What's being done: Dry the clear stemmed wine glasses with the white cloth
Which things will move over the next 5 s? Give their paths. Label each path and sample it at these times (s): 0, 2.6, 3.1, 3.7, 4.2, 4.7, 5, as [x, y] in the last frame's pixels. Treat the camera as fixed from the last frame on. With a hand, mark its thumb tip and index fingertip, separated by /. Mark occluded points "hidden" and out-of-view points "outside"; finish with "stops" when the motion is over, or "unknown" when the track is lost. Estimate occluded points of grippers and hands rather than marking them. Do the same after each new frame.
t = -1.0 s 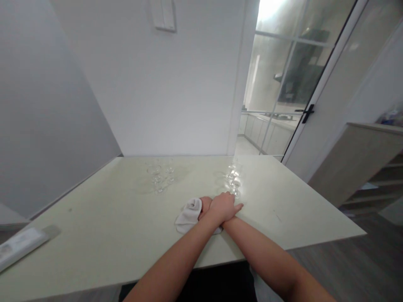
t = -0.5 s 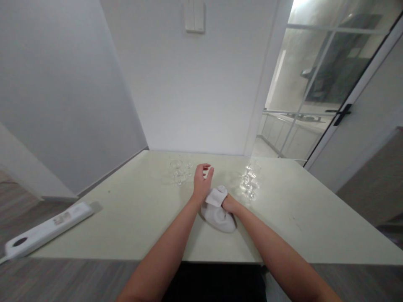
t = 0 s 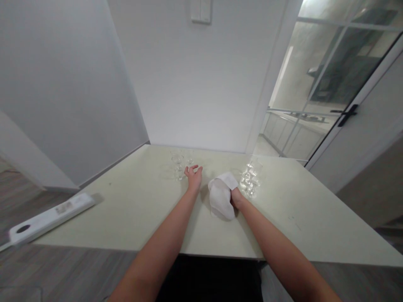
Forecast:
clear stemmed wine glass: [191, 165] [218, 180] stops
left hand: [200, 167]/[198, 167] [219, 181]/[221, 176] [213, 171]/[216, 174] [218, 177]/[220, 174] [211, 174]/[214, 175] [212, 176]/[215, 178] [214, 176]/[215, 179]
right hand: [226, 179]/[217, 186] [230, 175]/[227, 176] unknown

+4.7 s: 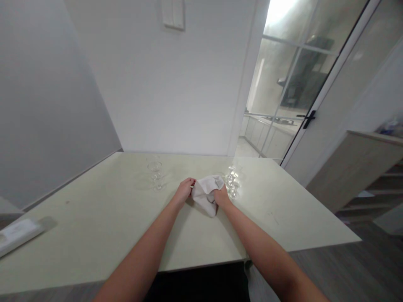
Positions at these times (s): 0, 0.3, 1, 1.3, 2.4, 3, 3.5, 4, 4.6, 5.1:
white cloth: [205, 195] [206, 195] [208, 196] [205, 200] [209, 206] stops
clear stemmed wine glass: [198, 187] [198, 186] [198, 186] [197, 186] [201, 194] stops
left hand: [194, 182]/[197, 184] [196, 182]/[198, 185] [190, 176]/[194, 177] [187, 176]/[191, 177] [192, 182]/[196, 182] stops
right hand: [210, 186]/[207, 182] [212, 185]/[208, 180] [217, 178]/[210, 182] [210, 182]/[204, 185] [204, 198]/[203, 193] [208, 191]/[207, 189] [204, 194]/[202, 192] stops

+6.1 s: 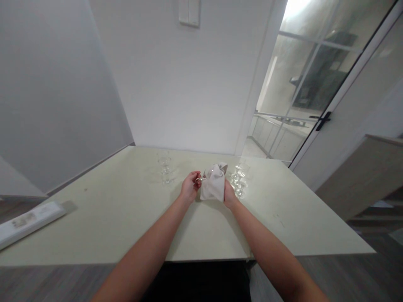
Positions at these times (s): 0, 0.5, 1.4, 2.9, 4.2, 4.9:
white cloth: [213, 185] [214, 188] [209, 193] [210, 203] [210, 205] [211, 194]
clear stemmed wine glass: [208, 177] [207, 176] [215, 177] [207, 178] [208, 179] [195, 173]
left hand: [197, 174]/[198, 173] [193, 173]/[193, 172] [208, 177]/[207, 177] [213, 179]/[208, 171] [212, 180]/[210, 173] [192, 166]/[191, 168]
right hand: [219, 176]/[212, 174] [223, 175]/[211, 178] [214, 181]/[212, 178] [207, 189]/[206, 183] [205, 191]/[204, 184] [216, 178]/[215, 178]

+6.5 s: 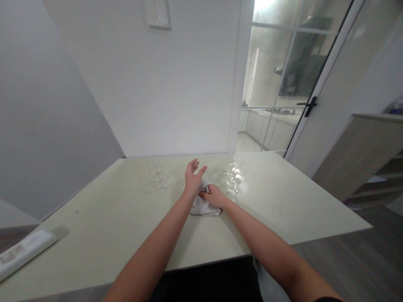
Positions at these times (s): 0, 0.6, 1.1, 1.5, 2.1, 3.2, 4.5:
white cloth: [203, 204] [207, 206] [209, 208] [209, 208] [207, 199] [206, 192] [211, 192]
clear stemmed wine glass: [201, 174] [218, 170] [221, 170] stops
clear stemmed wine glass: [157, 177] [157, 177] [157, 177] [157, 177] [157, 177] [155, 177] [195, 206]
left hand: [205, 167]/[198, 160] [222, 161]/[215, 155] [225, 162]/[218, 155] [226, 162]/[219, 155] [214, 177]/[211, 171] [164, 169]/[149, 166] [200, 189]/[209, 191]
right hand: [200, 194]/[199, 191] [201, 195]/[202, 194] [203, 196]/[199, 193] [203, 197]/[199, 193] [207, 183]/[203, 187] [216, 175]/[208, 177] [210, 179]/[201, 182]

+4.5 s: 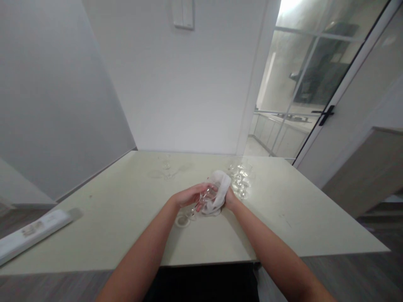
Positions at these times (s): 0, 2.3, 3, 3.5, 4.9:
clear stemmed wine glass: [200, 205] [208, 185] [208, 186] [205, 185] [203, 187]
left hand: [208, 188]/[216, 191] [204, 180]/[204, 179] [204, 180]/[205, 178] [198, 178]/[201, 181] [199, 180]/[201, 183]

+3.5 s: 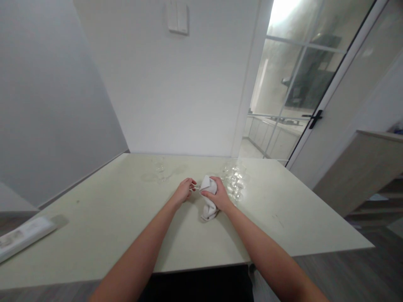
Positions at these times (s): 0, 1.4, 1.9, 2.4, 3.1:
white cloth: [209, 198] [209, 201] [210, 200] [214, 206] [214, 199]
left hand: [193, 180]/[196, 184] [194, 183]/[196, 186] [193, 174]/[196, 180] [198, 182]/[199, 182] [185, 174]/[188, 180]
right hand: [203, 193]/[209, 179] [201, 197]/[205, 183] [201, 196]/[206, 183] [211, 181]/[208, 183] [223, 178]/[216, 177]

